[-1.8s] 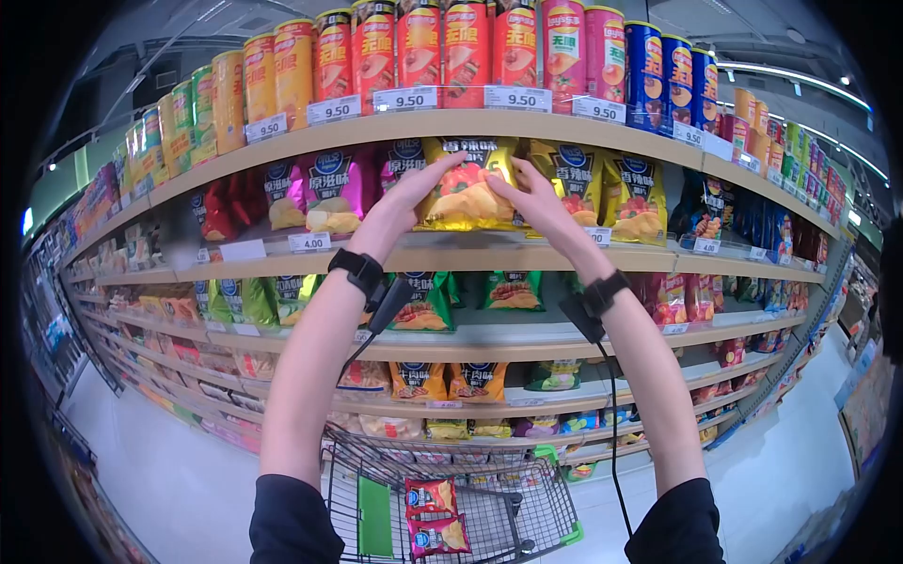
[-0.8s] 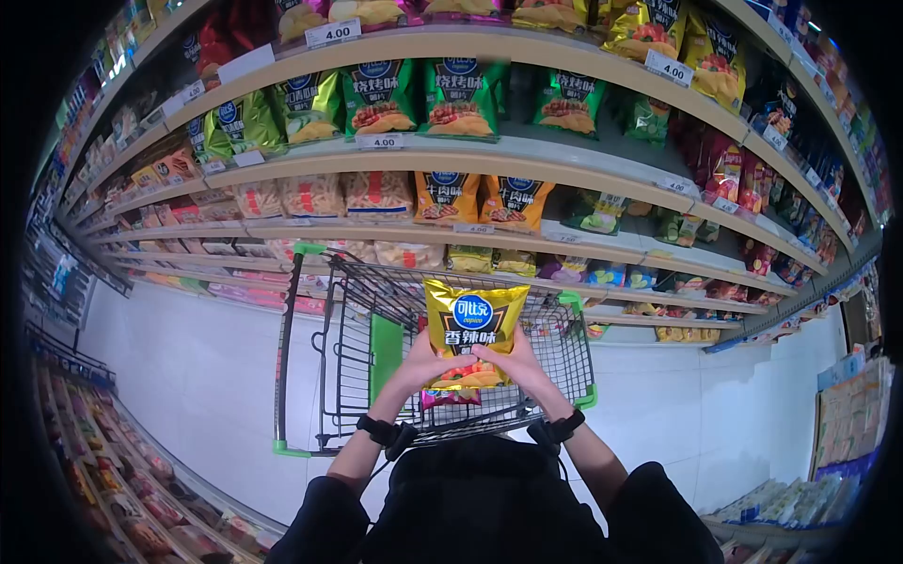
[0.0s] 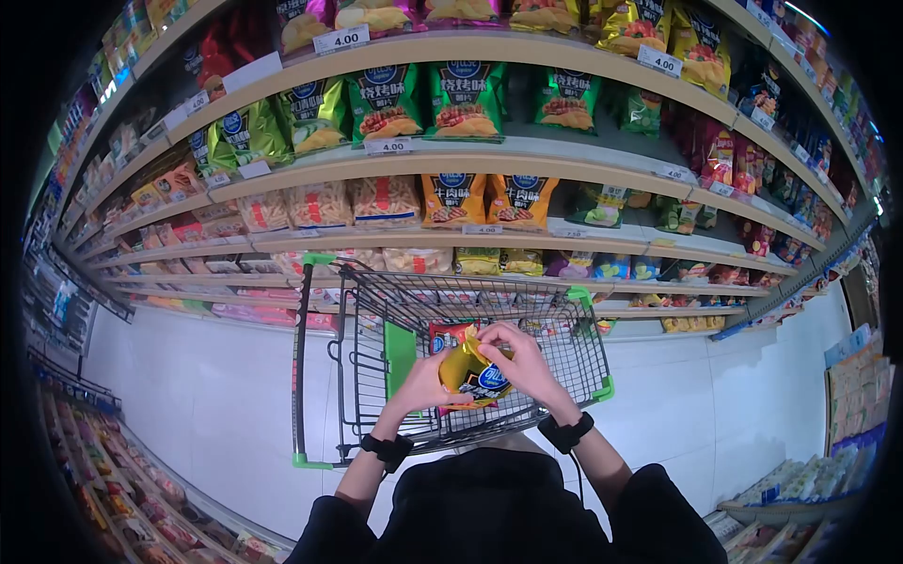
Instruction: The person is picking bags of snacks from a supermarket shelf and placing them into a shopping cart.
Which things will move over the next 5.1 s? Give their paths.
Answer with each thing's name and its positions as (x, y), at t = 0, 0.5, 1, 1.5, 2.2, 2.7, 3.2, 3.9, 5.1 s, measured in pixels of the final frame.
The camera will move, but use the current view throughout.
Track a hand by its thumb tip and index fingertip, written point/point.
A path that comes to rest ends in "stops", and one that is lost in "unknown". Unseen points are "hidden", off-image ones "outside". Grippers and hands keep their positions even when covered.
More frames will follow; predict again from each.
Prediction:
yellow chip bag: (474, 368) (494, 333) (501, 349) (493, 354) (489, 351) (483, 360) (486, 351) (511, 347) (456, 333)
left hand: (470, 399)/(461, 353) (420, 333)/(418, 324) (435, 329)/(435, 330) (424, 328)/(425, 332) (421, 335)/(425, 331) (418, 343)/(420, 344) (410, 329)/(414, 334) (444, 347)/(429, 325) (459, 346)/(447, 331)
right hand: (483, 348)/(489, 344) (557, 298)/(552, 302) (568, 311)/(560, 314) (556, 318)/(551, 322) (554, 323)/(549, 329) (546, 327)/(542, 331) (556, 321)/(555, 327) (507, 339)/(510, 335) (514, 364)/(512, 352)

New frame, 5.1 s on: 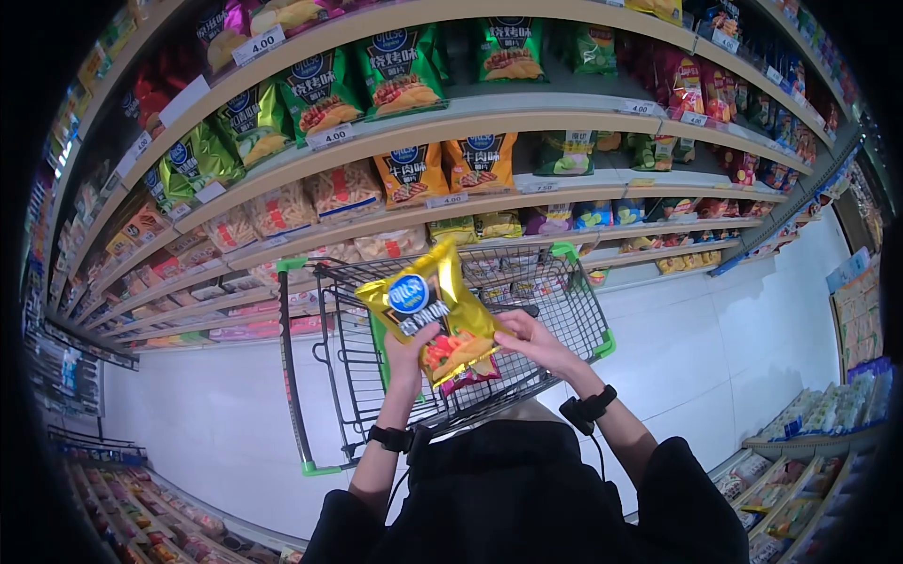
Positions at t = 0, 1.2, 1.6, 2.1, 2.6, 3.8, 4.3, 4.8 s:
yellow chip bag: (432, 313) (472, 330) (466, 329) (441, 325) (450, 345) (466, 297) (496, 304) (459, 318)
left hand: (435, 326)/(422, 312) (415, 296)/(417, 307) (399, 301)/(405, 309) (423, 327)/(421, 323) (439, 329)/(437, 325) (441, 342)/(429, 316) (490, 357)/(475, 343) (456, 338)/(424, 314)
right hand: (498, 335)/(495, 322) (533, 296)/(530, 304) (532, 291)/(529, 300) (493, 340)/(506, 299) (447, 381)/(459, 323) (493, 290)/(460, 302) (512, 314)/(474, 325) (492, 296)/(476, 303)

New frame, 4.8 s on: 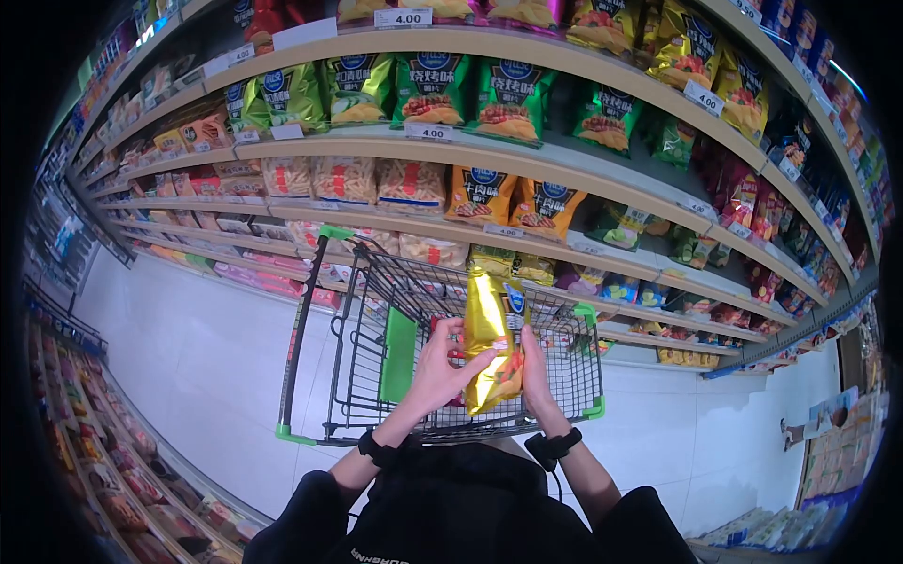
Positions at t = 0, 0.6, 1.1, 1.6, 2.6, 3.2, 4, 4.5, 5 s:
yellow chip bag: (492, 340) (447, 329) (406, 331) (480, 353) (512, 356) (547, 357) (513, 353) (509, 341) (510, 345)
left hand: (492, 356)/(465, 326) (418, 323)/(449, 324) (400, 350)/(434, 349) (474, 371)/(466, 348) (497, 348)/(505, 353) (506, 352)/(505, 355) (489, 358)/(485, 363) (497, 346)/(492, 338) (486, 336)/(484, 338)
right hand: (526, 330)/(506, 332) (488, 363)/(490, 316) (433, 410)/(424, 362) (491, 380)/(512, 350) (546, 373)/(537, 370) (567, 351)/(560, 352) (523, 342)/(523, 345) (523, 331)/(528, 338) (534, 332)/(531, 335)

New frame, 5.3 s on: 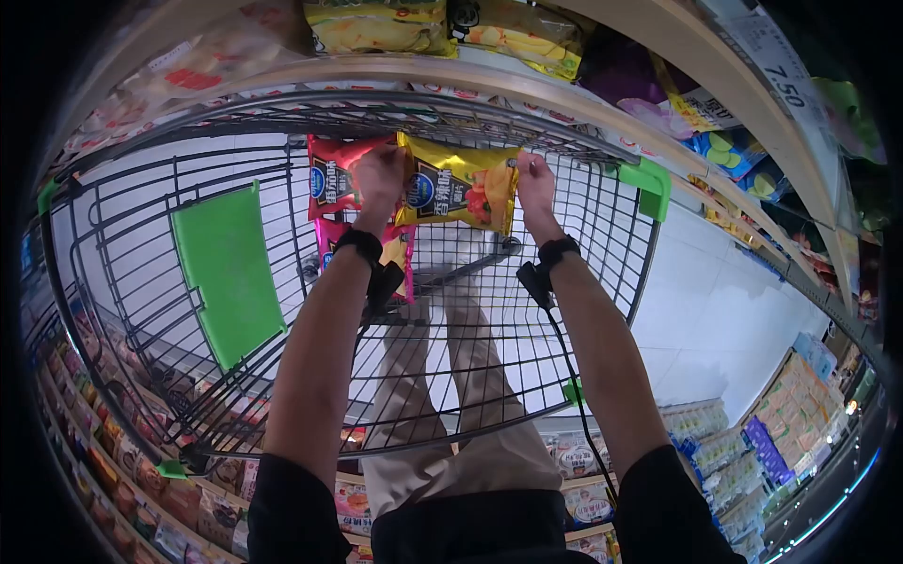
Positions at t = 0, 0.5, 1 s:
left hand: (402, 149)/(396, 149) (404, 153)/(394, 153) (403, 198)/(403, 201)
right hand: (519, 153)/(515, 160) (521, 157)/(522, 163) (512, 196)/(511, 199)

